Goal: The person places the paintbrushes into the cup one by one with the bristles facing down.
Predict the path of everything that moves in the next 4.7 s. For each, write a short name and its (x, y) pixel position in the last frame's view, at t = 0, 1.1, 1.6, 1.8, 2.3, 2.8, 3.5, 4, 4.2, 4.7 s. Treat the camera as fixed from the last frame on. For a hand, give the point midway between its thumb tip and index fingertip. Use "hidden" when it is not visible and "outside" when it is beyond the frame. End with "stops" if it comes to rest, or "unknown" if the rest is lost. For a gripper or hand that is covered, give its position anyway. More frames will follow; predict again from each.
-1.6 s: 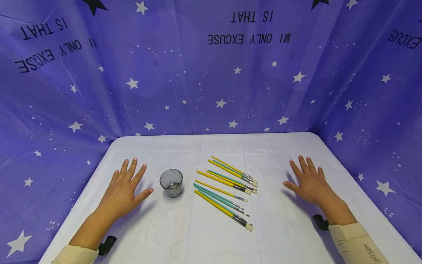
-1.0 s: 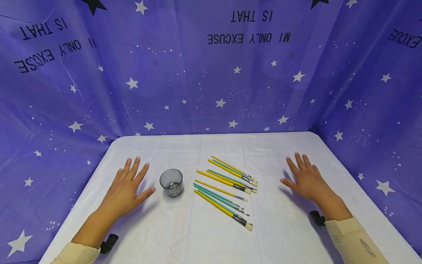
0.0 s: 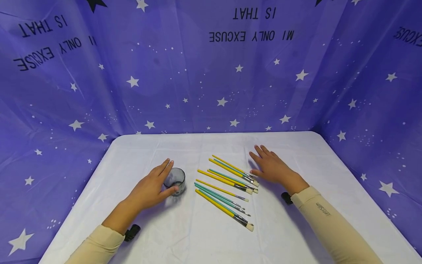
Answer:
thin yellow paintbrush: (235, 168) (235, 168) (235, 168) (235, 168) (235, 168) (234, 167) (236, 166) (236, 161) (233, 161) (224, 159)
right hand: (251, 163) (229, 158) (221, 155) (218, 154) (215, 156) (215, 156) (218, 153) (218, 146) (216, 143) (213, 137)

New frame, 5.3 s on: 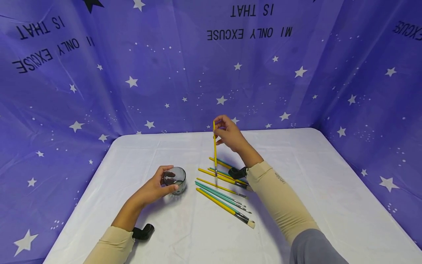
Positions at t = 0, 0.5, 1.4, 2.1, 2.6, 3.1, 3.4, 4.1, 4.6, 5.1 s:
thin yellow paintbrush: (216, 153) (207, 146) (190, 148) (180, 161) stops
right hand: (214, 126) (210, 121) (197, 126) (184, 140) (185, 140) (201, 140) (211, 145) (216, 154) (216, 158) (217, 160)

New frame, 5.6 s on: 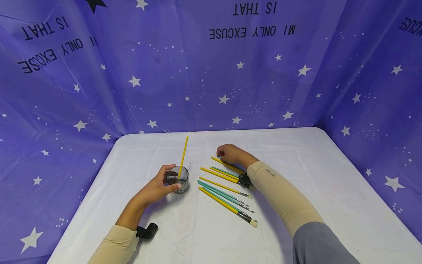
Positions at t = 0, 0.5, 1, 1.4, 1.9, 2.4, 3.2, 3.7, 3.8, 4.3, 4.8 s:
thin teal paintbrush: (237, 168) (239, 166) (240, 161) (239, 158) (233, 156) (227, 153) (210, 145) (198, 148) (195, 150) (187, 160) (184, 162)
right hand: (220, 159) (220, 155) (220, 149) (219, 142) (221, 133) (223, 126) (219, 122) (207, 124) (204, 127) (191, 139) (187, 141)

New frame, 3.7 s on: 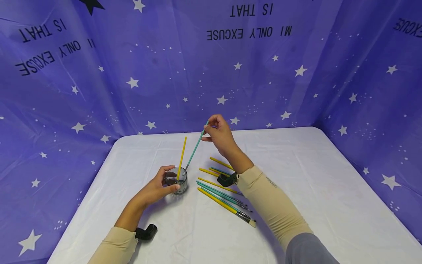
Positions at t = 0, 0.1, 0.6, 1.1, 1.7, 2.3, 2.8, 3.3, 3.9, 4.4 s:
thin teal paintbrush: (196, 148) (193, 150) (186, 160) (183, 163) stops
right hand: (205, 125) (202, 127) (189, 139) (185, 141) (194, 147) (210, 151) (212, 156) (213, 159) (213, 157) (213, 150)

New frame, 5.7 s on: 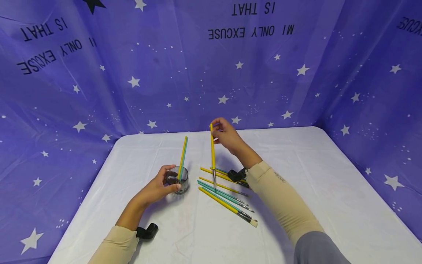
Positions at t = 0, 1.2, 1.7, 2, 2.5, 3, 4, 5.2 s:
thick yellow paintbrush: (214, 157) (194, 150) (187, 160) stops
right hand: (211, 128) (205, 124) (192, 134) (190, 136) (191, 137) (201, 144) (213, 166) (214, 168)

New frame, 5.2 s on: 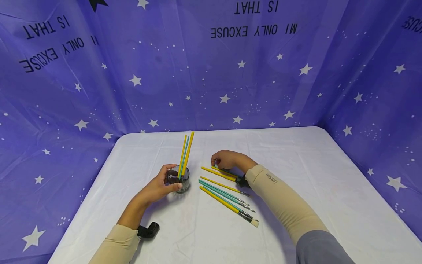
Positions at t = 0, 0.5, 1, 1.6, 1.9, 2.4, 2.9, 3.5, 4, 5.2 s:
thin teal paintbrush: (235, 176) (235, 176) (236, 176) (236, 169) (235, 165) (231, 160) (222, 156) (209, 146) (197, 149) (187, 163)
right hand: (216, 168) (216, 167) (217, 168) (218, 159) (217, 152) (217, 142) (216, 132) (214, 122) (206, 125) (195, 144)

